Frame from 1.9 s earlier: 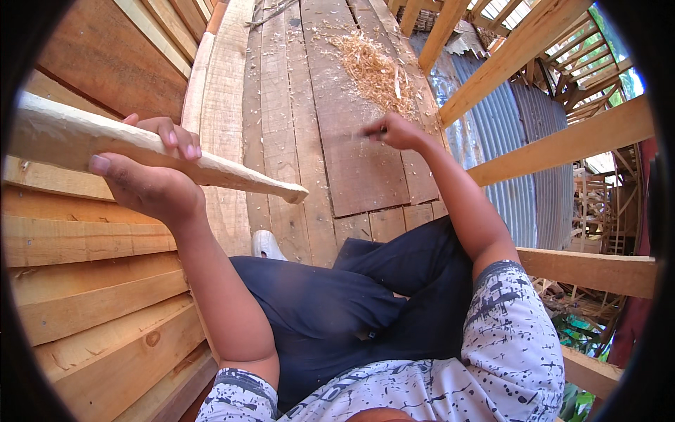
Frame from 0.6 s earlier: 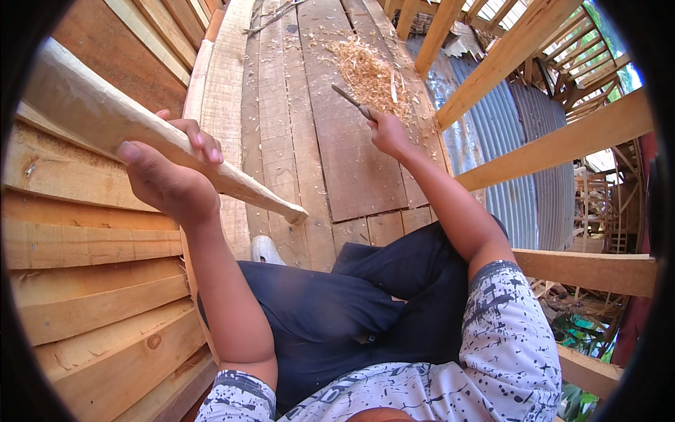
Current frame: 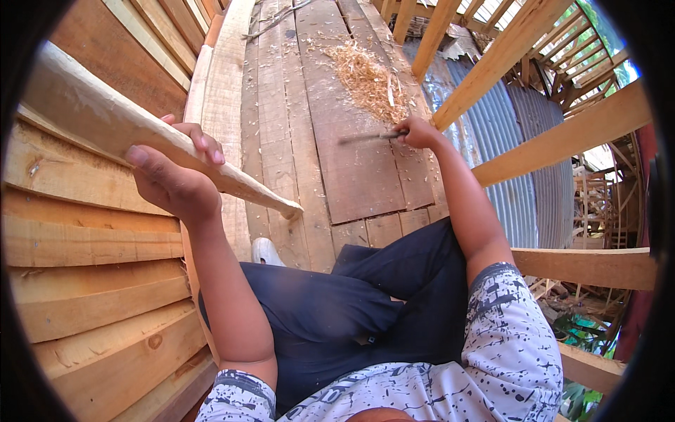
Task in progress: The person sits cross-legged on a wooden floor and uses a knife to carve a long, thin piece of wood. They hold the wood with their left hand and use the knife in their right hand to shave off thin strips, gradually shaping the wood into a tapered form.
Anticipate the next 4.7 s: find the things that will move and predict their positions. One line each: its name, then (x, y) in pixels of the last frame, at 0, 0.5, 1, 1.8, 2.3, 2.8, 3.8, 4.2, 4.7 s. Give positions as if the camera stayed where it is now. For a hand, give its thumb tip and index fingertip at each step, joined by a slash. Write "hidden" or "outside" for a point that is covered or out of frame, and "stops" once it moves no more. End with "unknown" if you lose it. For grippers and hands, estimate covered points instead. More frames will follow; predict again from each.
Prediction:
long tapered wooden stick: (181, 150) (181, 152) (174, 136) (194, 19) (261, 43) (295, 15) (320, 21) (327, 25) (304, 17)
carving knife: (378, 136) (392, 113) (323, 93) (389, 118) (384, 135) (393, 108) (401, 95) (401, 92) (397, 121)
left hand: (124, 153)/(172, 120) (117, 155)/(169, 119) (125, 162)/(192, 106) (180, 161)/(197, 51) (230, 391)/(213, 364) outside outside/(265, 419) outside/(261, 421) outside
right hand: (399, 138)/(392, 131) (412, 127)/(411, 121) (331, 140)/(338, 137) (367, 130)/(381, 131) (376, 124)/(369, 130) (393, 102)/(379, 123) (401, 98)/(396, 117) (403, 95)/(398, 111) (395, 103)/(391, 120)

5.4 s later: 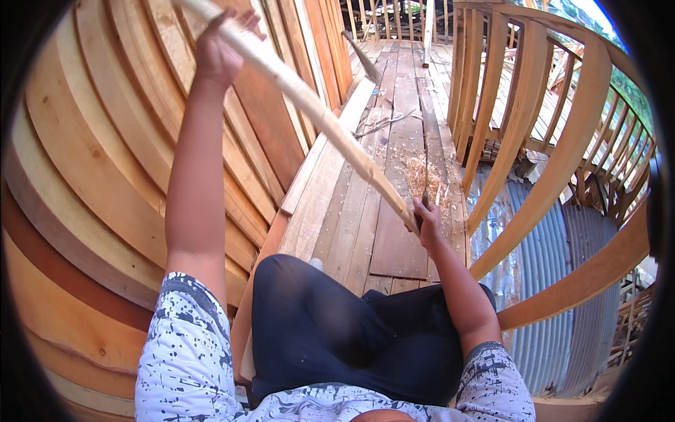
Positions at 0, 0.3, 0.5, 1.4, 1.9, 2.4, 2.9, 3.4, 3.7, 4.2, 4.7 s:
long tapered wooden stick: (295, 93) (281, 116) (294, 121) (267, 108) (281, 101) (305, 62) (318, 82) (328, 78) (331, 90) (351, 95) (365, 98)
carving knife: (425, 198) (429, 193) (457, 184) (468, 179) (420, 186) (375, 160) (375, 167) (352, 163) (353, 174) (371, 185) (377, 185)
left hand: (227, 13)/(242, 10) outside/(137, 9) (93, 8)/(90, 32) (171, 67)/(183, 95) (226, 31)/(221, 54) (303, 28)/(303, 38) (309, 16)/(301, 29) (332, 37)/(324, 39) (328, 40)/(316, 37) (339, 44)/(332, 36) (358, 43)/(349, 40)
right hand: (417, 199)/(417, 211) (421, 190)/(417, 202) (442, 184)/(432, 188) (447, 186)/(440, 186) (425, 187)/(414, 196) (371, 174)/(375, 175) (377, 181)/(375, 186) (361, 180)/(353, 189) (363, 183)/(355, 197) (375, 186)/(368, 202) (378, 181)/(370, 199)

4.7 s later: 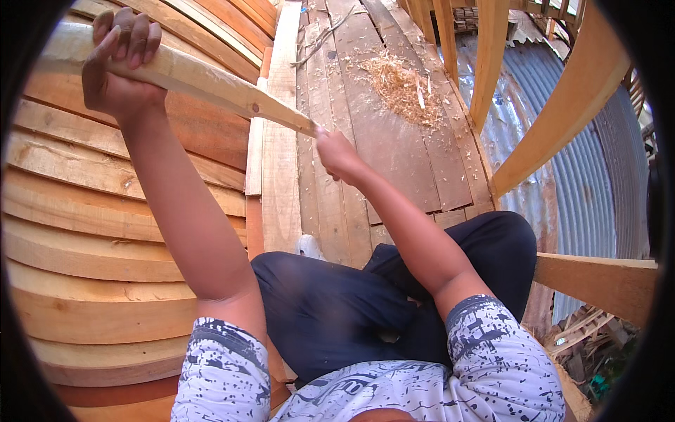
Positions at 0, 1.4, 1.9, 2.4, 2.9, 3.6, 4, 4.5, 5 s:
long tapered wooden stick: (185, 74) (178, 59) (157, 100) (149, 120) (147, 106) (164, 96) (165, 96) (177, 81) (186, 57)
carving knife: (316, 130) (329, 141) (337, 83) (278, 116) (357, 141) (365, 148) (362, 152) (305, 134) (366, 149)
left hand: (107, 41)/(105, 43) (110, 31)/(108, 26) (83, 82)/(72, 83) (80, 88)/(84, 95) (79, 74)/(85, 72) (70, 77)/(82, 77) (71, 70)/(82, 66) (94, 47)/(95, 54) (85, 38)/(87, 38)
right hand: (315, 125)/(317, 151) (327, 141)/(325, 160) (340, 99)/(341, 117) (312, 142)/(323, 150) (362, 155)/(363, 159) (358, 160)/(357, 161) (359, 158)/(362, 161) (321, 148)/(326, 155) (353, 155)/(355, 161)

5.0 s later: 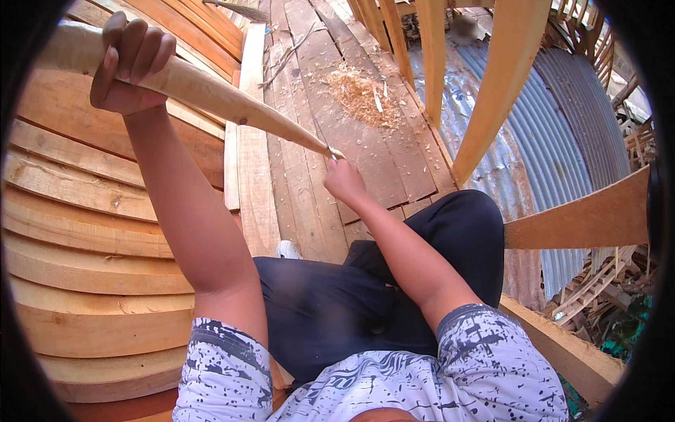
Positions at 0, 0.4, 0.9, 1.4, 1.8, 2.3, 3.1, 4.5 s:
long tapered wooden stick: (185, 82) (193, 79) (184, 100) (189, 88) (187, 86) (185, 103) (192, 84) (178, 94)
carving knife: (332, 155) (324, 146) (289, 141) (342, 163) (333, 156) (294, 138) (328, 149) (321, 150)
left hand: (109, 61)/(108, 62) (115, 67)/(113, 62) (108, 82)/(106, 75) (107, 76)/(108, 67) (113, 72)/(114, 63) (106, 86)/(109, 72) (114, 65)/(116, 53) (130, 58)/(127, 56)
right hand: (321, 161)/(325, 167) (319, 151)/(322, 159) (303, 156)/(307, 158) (327, 169)/(330, 169) (323, 162)/(327, 168) (307, 153)/(313, 153) (323, 164)/(328, 161) (319, 161)/(325, 167)

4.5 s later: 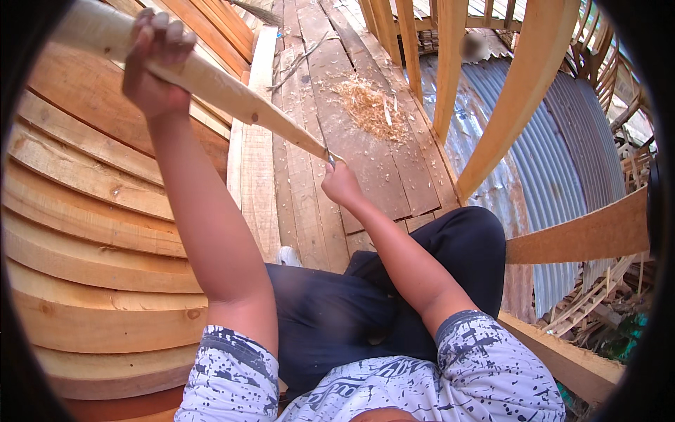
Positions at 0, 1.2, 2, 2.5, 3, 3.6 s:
long tapered wooden stick: (198, 78) (205, 85) (205, 99) (237, 72) stops
carving knife: (329, 156) (324, 148) (320, 154) (330, 151) (336, 157) (344, 162)
left hand: (153, 30)/(149, 28) (257, 87)/(243, 92) (260, 114)/(248, 115) (275, 99)/(269, 93) (269, 97)/(263, 93) (271, 95)/(265, 91)

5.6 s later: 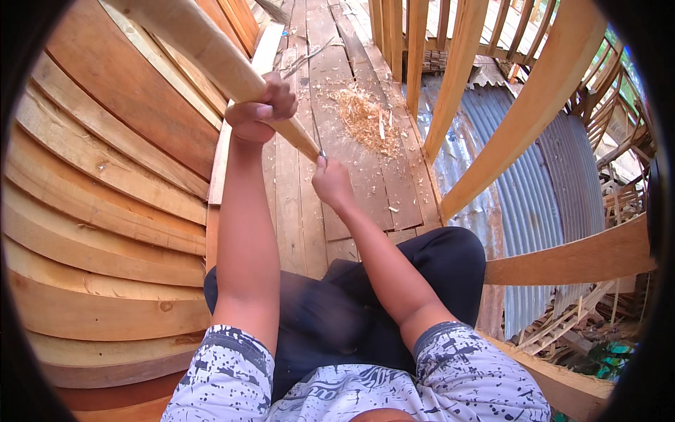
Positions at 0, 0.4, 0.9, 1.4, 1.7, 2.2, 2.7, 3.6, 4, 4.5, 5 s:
long tapered wooden stick: (230, 70) (223, 86) (219, 96) (217, 97) (217, 101) (220, 95) (204, 124) (178, 148) (179, 151) (177, 155) (176, 159)
carving knife: (322, 154) (330, 169) (320, 165) (328, 172) (324, 171) (330, 172) (333, 174) (269, 166) (284, 173) (276, 182) (277, 178)
left hand: (262, 110)/(260, 100) (239, 125)/(242, 110) (232, 133)/(235, 118) (232, 135)/(236, 119) (231, 136)/(234, 121) (242, 137)/(240, 121) (252, 165)/(260, 142) (182, 140)/(205, 142) (168, 152)/(193, 154) (170, 151)/(195, 154) (167, 159)/(193, 160)
right hand: (323, 168)/(325, 175) (325, 174)/(328, 179) (316, 171)/(317, 179) (322, 176)/(326, 183) (323, 177)/(328, 180) (328, 184)/(332, 186) (329, 182)/(334, 186) (290, 185)/(294, 197) (289, 189)/(295, 201) stops

